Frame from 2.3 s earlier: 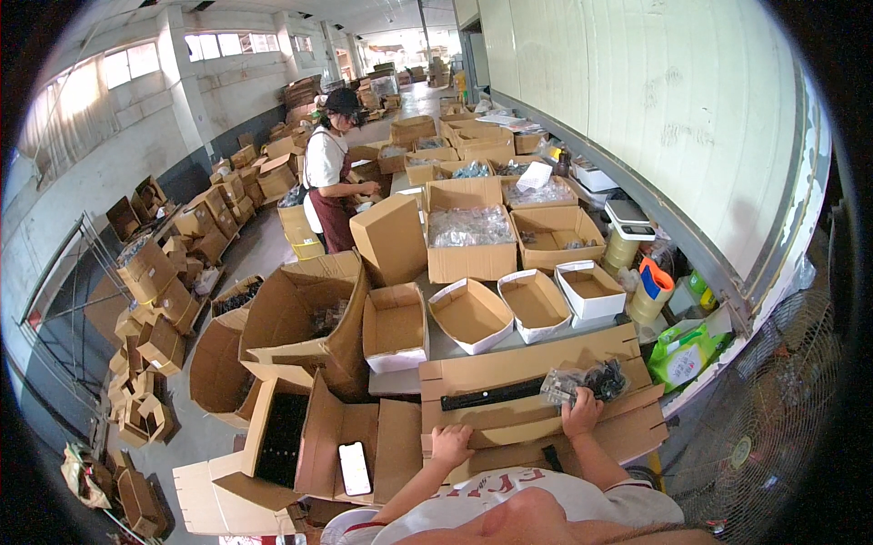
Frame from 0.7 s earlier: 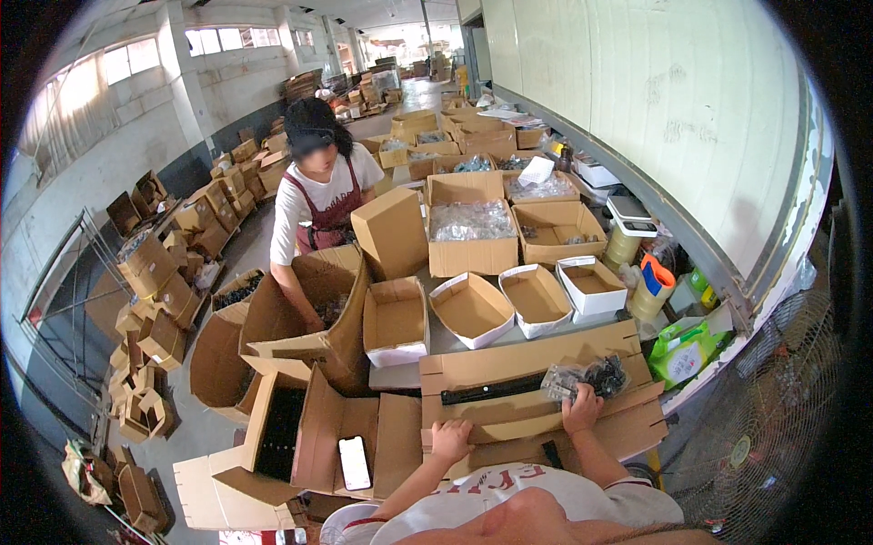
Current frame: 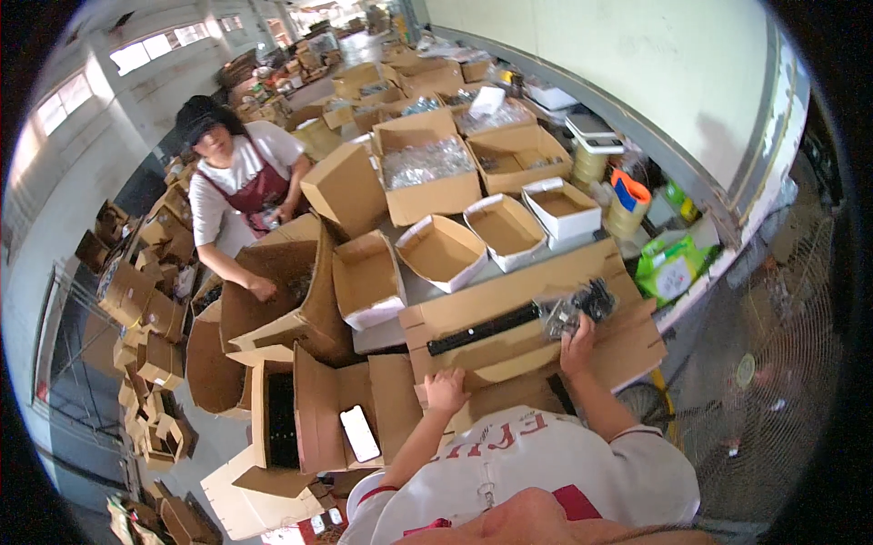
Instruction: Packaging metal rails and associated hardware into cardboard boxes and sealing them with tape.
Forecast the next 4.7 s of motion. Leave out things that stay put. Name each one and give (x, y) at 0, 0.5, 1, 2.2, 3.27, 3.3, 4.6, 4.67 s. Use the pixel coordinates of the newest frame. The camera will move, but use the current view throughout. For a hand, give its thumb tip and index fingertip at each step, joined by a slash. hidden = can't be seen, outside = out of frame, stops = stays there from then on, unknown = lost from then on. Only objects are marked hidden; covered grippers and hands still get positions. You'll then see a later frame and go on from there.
small clear bag of screws: (562, 316) (602, 341) (589, 307) (572, 311) (562, 300) (559, 301) hidden hidden
clear bag of black parts: (589, 300) (589, 300) (589, 300) (562, 316) (565, 323) (564, 324) (594, 309) (594, 309)
left hand: (467, 394)/(460, 375) (477, 382)/(481, 360) (495, 384)/(490, 352) (488, 391)/(482, 374) (502, 399)/(504, 389) (501, 400)/(502, 388) (506, 391)/(498, 369) (506, 385)/(494, 363)
right hand: (567, 332)/(582, 314) (599, 352)/(611, 340) (601, 319)/(607, 300) (581, 324)/(584, 293) (577, 301)/(579, 293) (574, 304)/(575, 296) (532, 322)/(529, 307) (527, 326)/(524, 309)

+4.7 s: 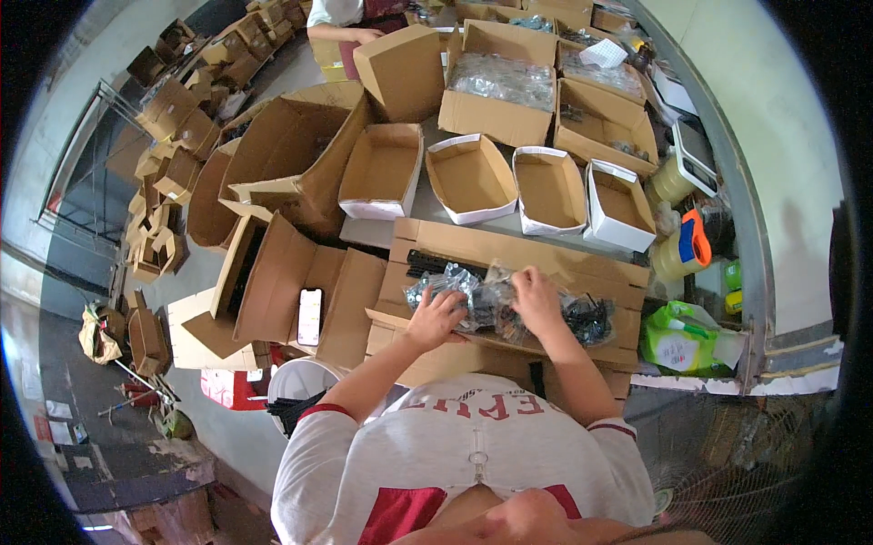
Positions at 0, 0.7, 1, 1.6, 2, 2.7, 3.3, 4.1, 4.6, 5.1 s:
long cardboard box: (502, 316) (519, 304) (525, 309) (528, 311) (529, 301) (536, 305) (546, 317) (530, 319) (526, 327) (542, 330)
orange and blue tape dispenser: (692, 240) (692, 240) (692, 240) (692, 240) (692, 240) (692, 240) (692, 240) (615, 301) (604, 346) (588, 391)
left hand: (462, 343)/(463, 315) (482, 332)/(504, 309) (475, 345)/(497, 324) (480, 334)/(499, 286) (477, 324)/(493, 285) (471, 327)/(505, 298) (503, 358)/(527, 331) (551, 362)/(570, 338) stops
right hand: (513, 299)/(519, 282) (534, 287)/(554, 255) (528, 325)/(555, 273) (540, 331)/(548, 296) (533, 337)/(543, 296) (535, 340)/(539, 286) (576, 356)/(579, 311) (617, 297)/(616, 294) (602, 353)/(604, 341) (591, 386)/(594, 373)

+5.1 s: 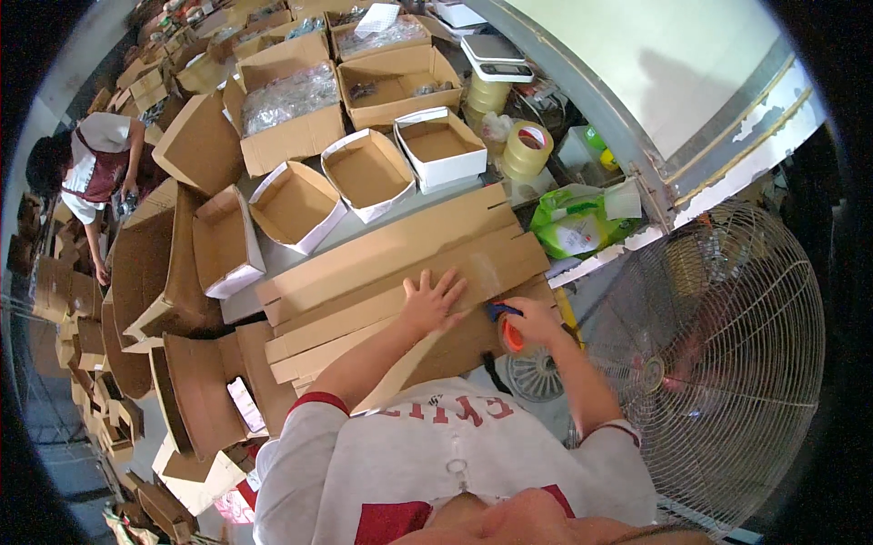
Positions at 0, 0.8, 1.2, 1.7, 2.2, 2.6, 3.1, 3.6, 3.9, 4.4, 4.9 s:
long cardboard box: (415, 302) (402, 305) (385, 321) (379, 322) (388, 313) (380, 312) (352, 321) (357, 326) (365, 319) (371, 324) (356, 334)
orange and blue tape dispenser: (507, 324) (456, 369) (344, 323) (346, 390) (376, 379) (388, 307) (377, 343) (377, 343) (377, 343) (300, 347) (274, 370)
left hand: (464, 314)/(464, 280) (393, 345)/(398, 305) (351, 360)/(351, 330) (355, 360)/(352, 330) (381, 346)/(364, 304) (369, 346)/(347, 319) (315, 337)/(295, 356) (301, 343)/(309, 353) (308, 344)/(307, 346) (305, 337)/(309, 342) (273, 350)/(288, 348)
right hand: (510, 317)/(507, 302) (461, 355)/(461, 337) (342, 297)/(354, 292) (371, 373)/(369, 352) (396, 359)/(400, 342) (399, 331)/(391, 307) (302, 336)/(293, 335) (291, 334)/(308, 325) (355, 297)/(350, 274) (354, 335)/(343, 312) (327, 345)/(298, 329)

